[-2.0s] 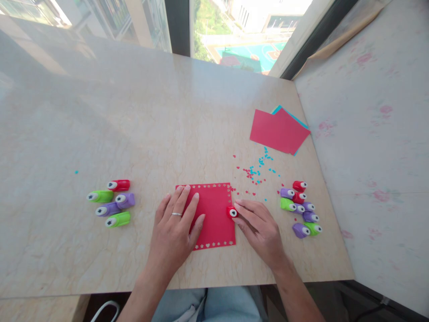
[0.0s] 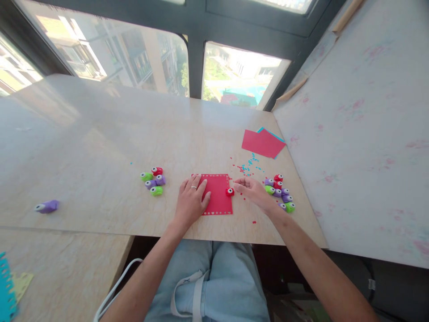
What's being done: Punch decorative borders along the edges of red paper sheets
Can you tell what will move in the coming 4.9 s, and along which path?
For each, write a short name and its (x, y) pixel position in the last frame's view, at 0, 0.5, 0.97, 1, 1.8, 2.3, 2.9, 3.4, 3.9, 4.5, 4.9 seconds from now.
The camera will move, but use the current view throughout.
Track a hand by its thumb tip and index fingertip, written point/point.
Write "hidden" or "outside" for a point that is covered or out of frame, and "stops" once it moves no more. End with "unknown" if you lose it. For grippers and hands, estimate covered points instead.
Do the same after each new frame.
right hand: (234, 184)/(233, 184) (229, 189)/(235, 187) (227, 189)/(235, 189) (227, 190)/(235, 189) (228, 190)/(238, 191) (228, 190)/(238, 194) (230, 190)/(239, 193) (232, 190)/(238, 192) (232, 188)/(235, 189) (232, 188)/(233, 189) (230, 193)/(230, 187)

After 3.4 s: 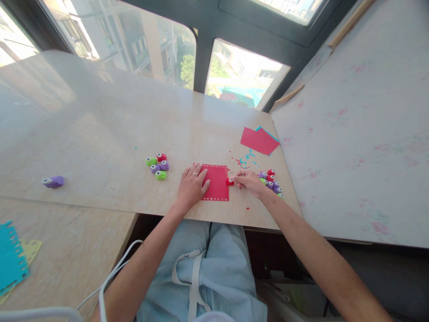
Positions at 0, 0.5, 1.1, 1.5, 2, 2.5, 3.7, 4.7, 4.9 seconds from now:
red craft punch: (230, 182) (231, 180) (230, 180) (231, 180) (232, 180) (232, 180) (232, 180) (243, 179) (250, 177)
left hand: (208, 180)/(207, 171) (208, 180)/(207, 172) (208, 180)/(206, 171) (207, 180)/(206, 171) (206, 180)/(206, 171) (224, 206)/(226, 186) (216, 194)/(221, 181) (216, 195)/(221, 188) (215, 196)/(221, 189)
right hand: (230, 178)/(235, 181) (231, 177)/(233, 178) (231, 176)/(231, 178) (228, 181)/(228, 177) (229, 181)/(229, 177) (230, 181)/(228, 176) (229, 181)/(228, 177) (246, 177)/(244, 176) (252, 174)/(250, 176)

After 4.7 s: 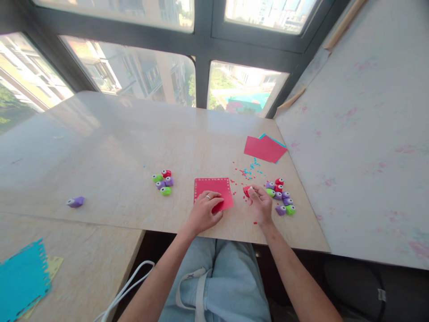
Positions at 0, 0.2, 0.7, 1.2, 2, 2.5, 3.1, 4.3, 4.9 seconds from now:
red craft punch: (247, 191) (253, 189) (225, 176) (180, 172) (163, 164) stops
purple craft punch: (281, 210) (281, 210) (281, 210) (281, 210) (281, 210) (281, 210) (281, 210) (271, 207) (255, 197)
left hand: (220, 210)/(225, 202) (219, 210)/(225, 202) (219, 210)/(224, 204) (221, 210)/(223, 206) (220, 210)/(223, 205) (219, 211)/(225, 203) (224, 212)/(225, 203) (224, 208)/(225, 206) (216, 202)/(217, 201)
right hand: (249, 189)/(248, 188) (256, 186)/(254, 188) (230, 170)/(229, 179) (176, 169)/(179, 171) (174, 166)/(172, 160) (264, 199)/(263, 196) (283, 213)/(282, 208) (271, 210)/(273, 202) (256, 197)/(255, 193)

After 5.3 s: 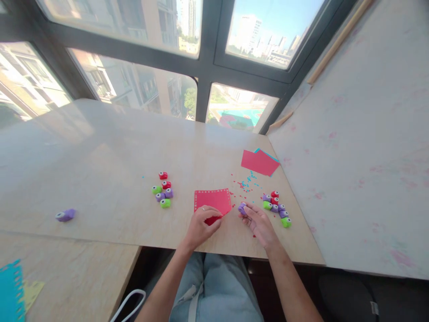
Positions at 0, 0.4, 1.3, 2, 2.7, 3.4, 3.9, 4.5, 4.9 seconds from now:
purple craft punch: (243, 208) (238, 207) (236, 209) (235, 209) (236, 209) (234, 213) stops
left hand: (220, 219)/(223, 218) (222, 224)/(225, 223) (225, 229)/(228, 230) stops
right hand: (244, 208)/(242, 204) (239, 210)/(238, 202) (237, 212)/(234, 205) (238, 213)/(235, 205) (238, 213)/(235, 206) (238, 216)/(233, 208) stops

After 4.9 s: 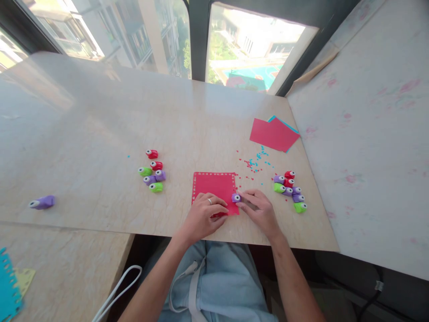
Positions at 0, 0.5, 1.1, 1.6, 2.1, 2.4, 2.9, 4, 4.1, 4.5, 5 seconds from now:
right hand: (239, 203)/(236, 193) (239, 201)/(235, 192) (241, 199)/(240, 188) (242, 193)/(246, 199) (237, 195)/(248, 200) (236, 195)/(249, 199) (235, 195)/(248, 200) (234, 196)/(245, 203) (234, 196)/(245, 203) (235, 196)/(243, 205) (234, 204)/(235, 193)

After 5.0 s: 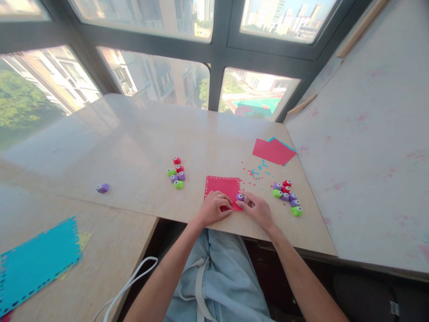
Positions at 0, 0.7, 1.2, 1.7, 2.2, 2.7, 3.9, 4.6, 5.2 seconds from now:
purple craft punch: (240, 198) (249, 195) (250, 189) (203, 175) (192, 169) (186, 164) stops
green craft punch: (296, 211) (296, 211) (296, 211) (296, 211) (296, 211) (296, 211) (296, 211) (288, 209) (286, 206)
right hand: (238, 201)/(239, 194) (247, 197)/(248, 195) (249, 191)/(250, 188) (202, 178)/(200, 177) (193, 173)/(191, 170) (199, 171)/(194, 167) (299, 216)/(298, 211) (288, 214)/(289, 215) (290, 213)/(288, 202)

